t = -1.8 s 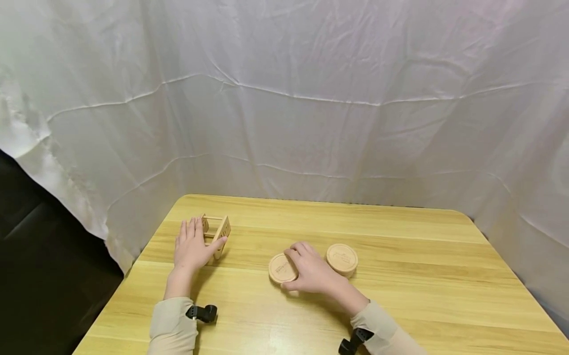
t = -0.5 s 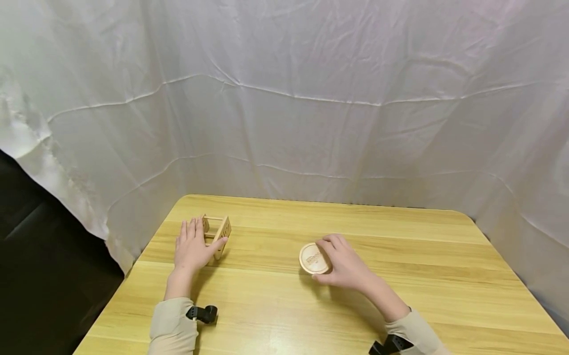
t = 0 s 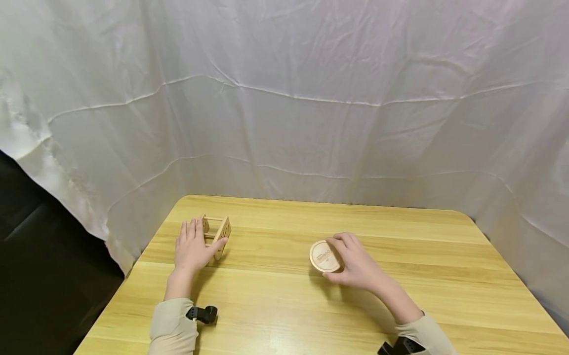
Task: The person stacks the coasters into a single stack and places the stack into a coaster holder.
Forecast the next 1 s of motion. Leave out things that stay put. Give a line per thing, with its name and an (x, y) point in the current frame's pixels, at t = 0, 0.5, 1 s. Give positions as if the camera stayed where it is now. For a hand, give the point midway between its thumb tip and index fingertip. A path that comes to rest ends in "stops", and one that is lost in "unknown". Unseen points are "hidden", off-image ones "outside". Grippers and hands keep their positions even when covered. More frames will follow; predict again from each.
round wooden coaster: (325, 256) (336, 253) (344, 253)
right hand: (327, 257) (338, 254) (346, 253)

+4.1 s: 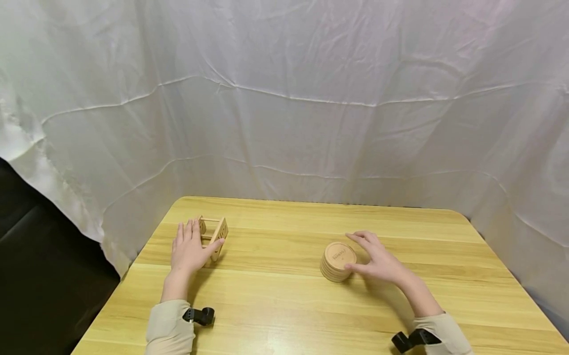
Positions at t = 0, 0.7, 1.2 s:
right hand: (347, 250) (353, 255) (347, 265)

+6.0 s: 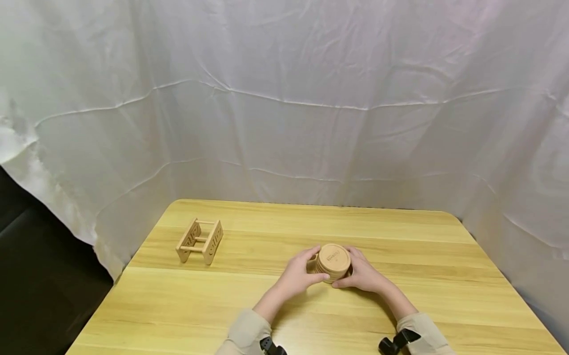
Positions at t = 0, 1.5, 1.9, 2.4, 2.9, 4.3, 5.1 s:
stack of wooden coasters: (333, 263) (332, 261) (331, 262) (331, 260) (331, 261) (330, 246) (328, 247)
left hand: (327, 260) (328, 258) (326, 258) (326, 258) (325, 259) (322, 248) (320, 248)
right hand: (334, 267) (336, 267) (338, 266) (339, 263) (339, 262) (341, 247) (339, 247)

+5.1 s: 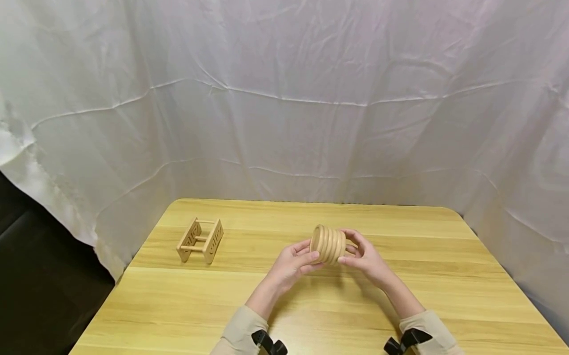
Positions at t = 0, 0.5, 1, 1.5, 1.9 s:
stack of wooden coasters: (328, 245) (324, 244) (307, 243) (290, 242) (276, 241)
left hand: (320, 246) (315, 248) (299, 248) (282, 250) (268, 248)
right hand: (339, 245) (335, 243) (318, 240) (302, 239) (287, 239)

